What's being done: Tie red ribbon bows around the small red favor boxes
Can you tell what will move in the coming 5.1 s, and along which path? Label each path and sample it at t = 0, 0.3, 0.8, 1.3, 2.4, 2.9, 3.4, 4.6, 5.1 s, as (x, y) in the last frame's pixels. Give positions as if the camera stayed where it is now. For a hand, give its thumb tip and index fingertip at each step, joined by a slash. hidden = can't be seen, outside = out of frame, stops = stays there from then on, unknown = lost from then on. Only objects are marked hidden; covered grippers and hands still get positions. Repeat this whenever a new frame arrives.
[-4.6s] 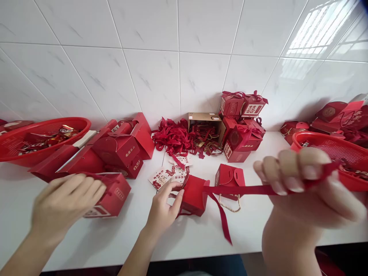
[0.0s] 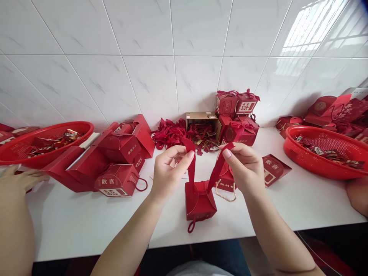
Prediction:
red favor box with red cord handles: (200, 201) (200, 201) (200, 200) (200, 199) (200, 201) (201, 200) (203, 202) (201, 213) (199, 210)
red satin ribbon: (201, 188) (201, 188) (202, 174) (201, 178) (199, 197) (199, 196) (202, 198) (203, 205) (199, 205)
left hand: (193, 152)/(193, 157) (197, 158)/(200, 165) (198, 164)/(199, 157) (170, 176)/(165, 161) (191, 196)/(188, 186) (192, 195)/(184, 187) (178, 193)/(176, 202) (194, 209)/(203, 211) (180, 201)/(184, 206)
right hand: (225, 152)/(225, 151) (220, 146)/(221, 150) (211, 165)/(200, 170) (242, 172)/(234, 168) (205, 200)/(203, 182) (206, 197)/(205, 185) (222, 199)/(233, 201) (208, 214)/(210, 212) (216, 207)/(217, 208)

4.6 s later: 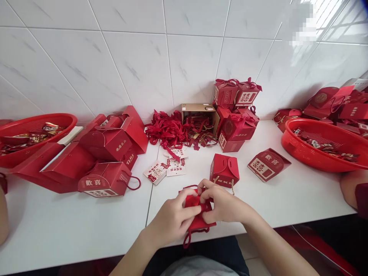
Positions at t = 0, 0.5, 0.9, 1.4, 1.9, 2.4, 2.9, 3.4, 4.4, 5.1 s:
red favor box with red cord handles: (198, 212) (196, 209) (195, 212) (196, 208) (201, 194) (240, 91) (229, 100) (228, 104) stops
red satin ribbon: (201, 205) (196, 205) (195, 206) (193, 202) (204, 186) (245, 77) (235, 89) (233, 94) stops
red favor box with gold cord handles: (225, 170) (225, 170) (225, 170) (225, 170) (225, 170) (225, 170) (225, 170) (225, 170) (224, 172) (187, 193)
red satin ribbon: hidden hidden hidden hidden hidden hidden hidden hidden (169, 153) (175, 164)
left hand: (190, 210)/(201, 212) (175, 203)/(180, 208) (185, 203)/(181, 207) (179, 197)/(180, 197) (163, 178)/(165, 170) (171, 182)/(173, 174) (171, 182)/(172, 173) (168, 179)/(170, 173) (154, 174)/(154, 170) (175, 184)/(181, 185)
right hand: (206, 215)/(208, 214) (214, 207)/(216, 209) (213, 211)/(217, 212) (212, 206)/(212, 198) (214, 179)/(209, 183) (247, 77)/(245, 77) (235, 91)/(232, 91) (278, 143)/(292, 130) (241, 166)/(239, 160) (205, 198)/(211, 169)

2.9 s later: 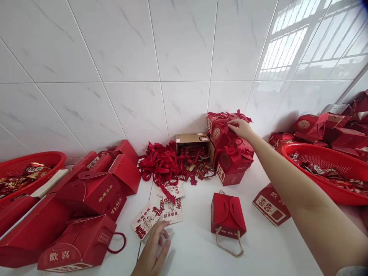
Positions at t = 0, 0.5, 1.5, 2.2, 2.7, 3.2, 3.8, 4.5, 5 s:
red favor box with gold cord handles: (228, 215) (228, 215) (230, 222) outside (186, 270) outside outside outside outside
red satin ribbon: hidden hidden (164, 199) (167, 232) hidden hidden (202, 275) outside outside
left hand: (166, 241)/(168, 225) (162, 236)/(165, 224) (145, 230)/(146, 225) (166, 273)/(176, 271) outside/(173, 249) outside/(189, 252) (187, 269)/(196, 266) outside/(180, 274) outside/(169, 272)
right hand: (229, 125)/(226, 125) (286, 183)/(296, 165) (250, 212)/(245, 201) outside/(213, 244) unknown

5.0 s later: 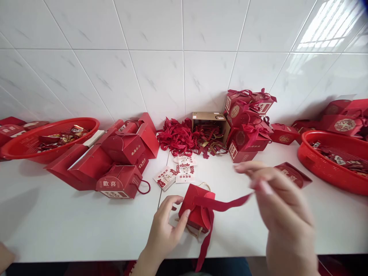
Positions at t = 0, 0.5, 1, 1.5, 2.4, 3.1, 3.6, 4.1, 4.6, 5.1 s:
red favor box with gold cord handles: (197, 209) (196, 209) (200, 215) (205, 216) (204, 215) (206, 217) (207, 211) stops
red satin ribbon: (213, 211) (209, 205) (207, 217) (221, 234) (215, 217) (223, 231) (213, 208) (215, 207) (211, 205) (211, 206)
left hand: (184, 210)/(184, 202) (174, 202)/(173, 198) (179, 208)/(176, 200) (181, 200)/(184, 200) (187, 207)/(184, 201) (186, 199)/(186, 208) (178, 195)/(176, 194) (192, 200)/(185, 209) (191, 198)/(182, 208) (181, 210)/(179, 213)

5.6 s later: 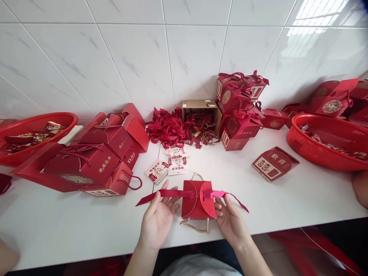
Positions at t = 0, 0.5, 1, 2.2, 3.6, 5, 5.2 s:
red favor box with gold cord handles: (198, 199) (199, 200) (201, 204) (201, 219) (199, 200) (205, 199) (203, 205)
red satin ribbon: (200, 195) (197, 197) (201, 196) (205, 155) (199, 196) stops
left hand: (164, 193)/(168, 181) (147, 196)/(153, 194) (137, 174)/(146, 172) (199, 174)/(196, 171) (144, 193)/(140, 183) (180, 207)/(184, 213) (193, 198)/(202, 200)
right hand: (225, 194)/(221, 197) (240, 194)/(237, 197) (260, 172)/(255, 169) (218, 158)/(215, 163) (258, 197)/(252, 196) (225, 193)/(224, 201) (213, 197)/(210, 206)

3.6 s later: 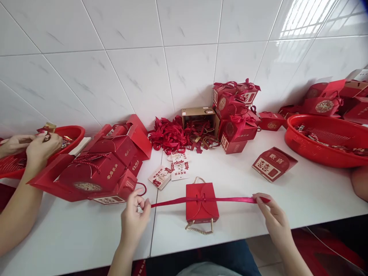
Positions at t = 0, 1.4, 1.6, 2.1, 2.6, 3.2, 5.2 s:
red favor box with gold cord handles: (202, 202) (207, 201) (205, 207) (204, 218) (201, 210) (201, 206) (255, 140)
red satin ribbon: (202, 199) (205, 199) (204, 199) (208, 212) (201, 210) (201, 203) (259, 131)
red favor box with cream lettering: (274, 164) (274, 164) (274, 164) (274, 164) (274, 164) (274, 164) (265, 162)
left hand: (149, 198)/(145, 189) (184, 210)/(187, 216) (195, 199)/(204, 202) (198, 213)/(212, 213) (182, 204)/(186, 206) (185, 188)/(186, 191) unknown
right hand: (258, 197)/(253, 196) (226, 194)/(225, 202) (214, 198)/(212, 206) (210, 218)/(213, 219) (220, 215)/(223, 217) (217, 216)/(223, 218) (265, 140)/(269, 143)

